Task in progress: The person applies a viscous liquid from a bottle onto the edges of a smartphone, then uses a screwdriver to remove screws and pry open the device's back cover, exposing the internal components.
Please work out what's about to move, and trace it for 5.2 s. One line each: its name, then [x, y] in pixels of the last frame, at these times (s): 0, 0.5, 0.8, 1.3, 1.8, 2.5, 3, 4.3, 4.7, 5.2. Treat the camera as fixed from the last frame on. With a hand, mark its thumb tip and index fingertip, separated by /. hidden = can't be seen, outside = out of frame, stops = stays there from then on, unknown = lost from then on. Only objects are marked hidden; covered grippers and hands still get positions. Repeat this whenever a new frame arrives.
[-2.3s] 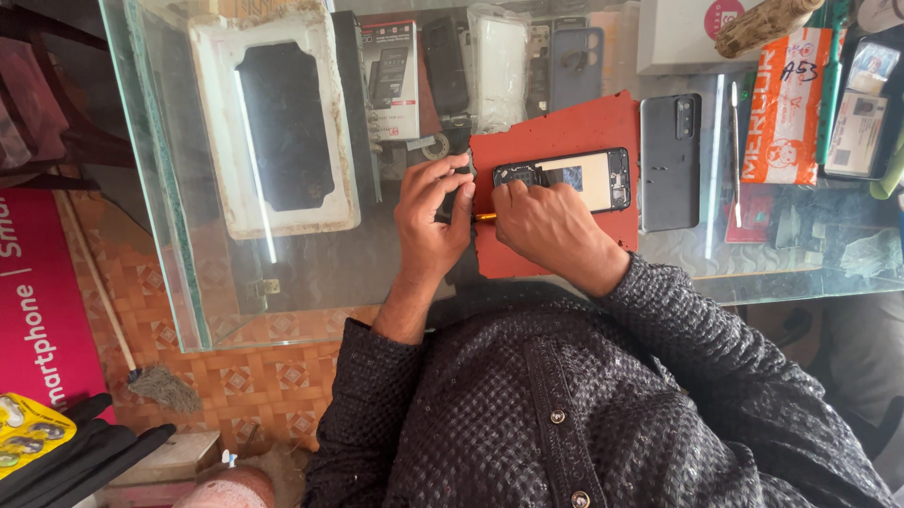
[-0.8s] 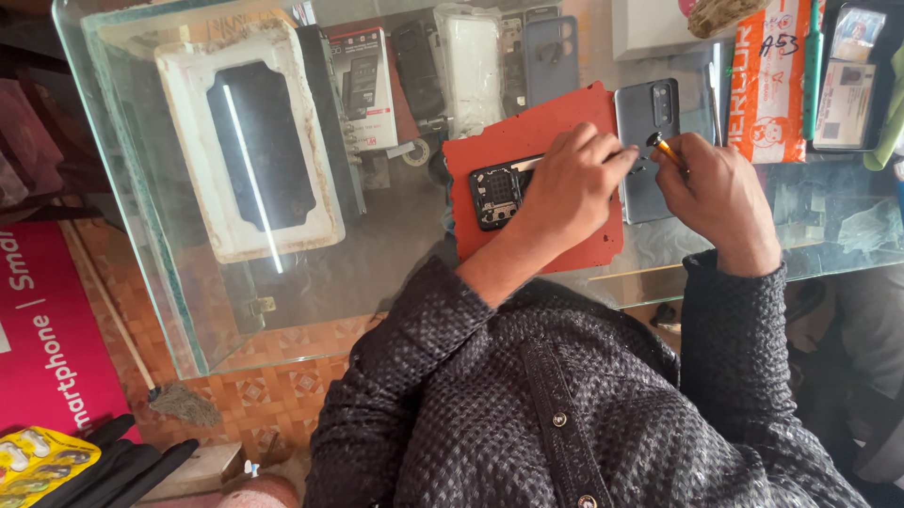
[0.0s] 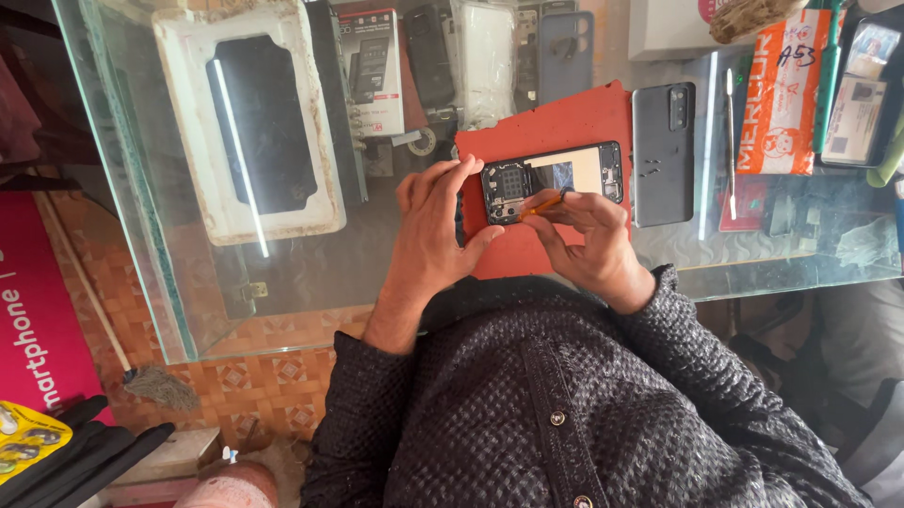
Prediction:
orange precision screwdriver: [540, 206] [538, 205] [523, 220] [531, 212] [542, 157] [500, 169] [501, 163] [505, 161] [511, 162] [574, 156]
left hand: [506, 232]/[471, 161] [509, 231]/[471, 158] [509, 231]/[471, 158] [508, 230]/[471, 158] [506, 232]/[470, 154] [504, 233]/[465, 152] [506, 233]/[453, 149] [505, 230]/[450, 149] [512, 240]/[456, 146] [524, 200]/[514, 180]
right hand: [536, 221]/[570, 196] [531, 221]/[561, 200] [524, 237]/[536, 221] [513, 220]/[537, 202] [531, 172]/[569, 141] [501, 180]/[517, 160] [496, 164]/[503, 135] [500, 166]/[513, 138] [514, 165]/[526, 146] [559, 171]/[617, 125]

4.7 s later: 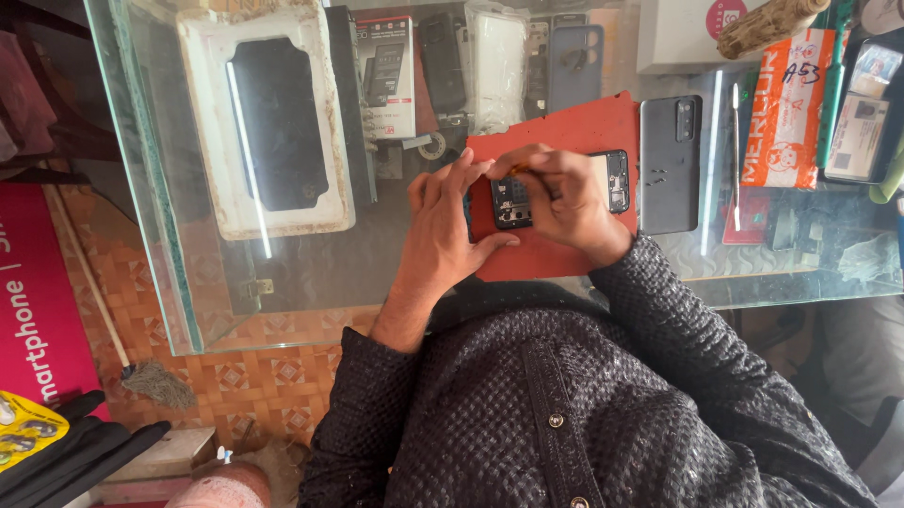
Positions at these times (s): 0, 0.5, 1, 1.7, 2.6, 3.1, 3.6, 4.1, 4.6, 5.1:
orange precision screwdriver: [520, 168] [581, 164] [574, 149] [544, 168] [579, 146] [534, 173] [547, 164] [564, 156] [567, 151] [552, 146]
left hand: [518, 245]/[466, 151] [531, 206]/[522, 186] [495, 193]/[475, 189] [496, 193]/[476, 192] [493, 190]/[484, 181] [489, 186]/[483, 175] [489, 186]/[484, 175] [526, 212]/[523, 199] [511, 194]/[511, 183] [512, 197]/[516, 185]
right hand: [522, 171]/[535, 151] [566, 178]/[625, 134] [556, 164]/[605, 124] [546, 174]/[567, 151] [566, 160]/[610, 120] [524, 192]/[551, 145] [540, 182]/[574, 128] [550, 175]/[604, 118] [548, 164]/[563, 156] [536, 166]/[550, 152]

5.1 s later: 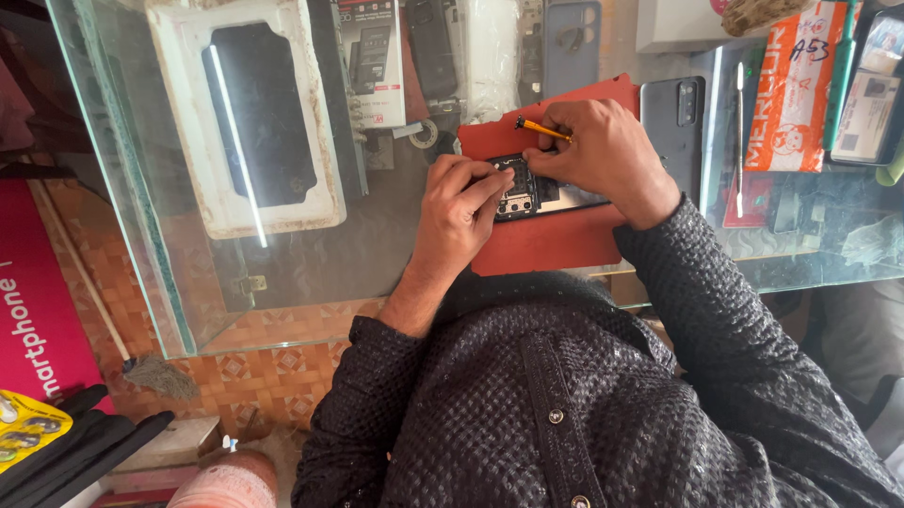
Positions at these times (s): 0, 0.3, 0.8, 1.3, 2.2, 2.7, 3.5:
opened black smartphone: [559, 179] [560, 180] [559, 182] [559, 182] [557, 181] [556, 180] [539, 179]
orange precision screwdriver: [548, 131] [557, 132] [578, 129] [568, 137] [557, 140] [617, 172] [604, 161]
left hand: [507, 186]/[511, 173] [506, 184]/[507, 172] [511, 188]/[506, 176] [512, 185]/[507, 175] [511, 186]/[506, 175] [503, 181]/[501, 173] [441, 156]/[441, 149]
right hand: [532, 153]/[546, 137] [544, 145]/[553, 136] [561, 148]/[613, 102] [552, 155]/[595, 125] [549, 154]/[584, 123] [591, 218]/[607, 141] [581, 160]/[604, 169]

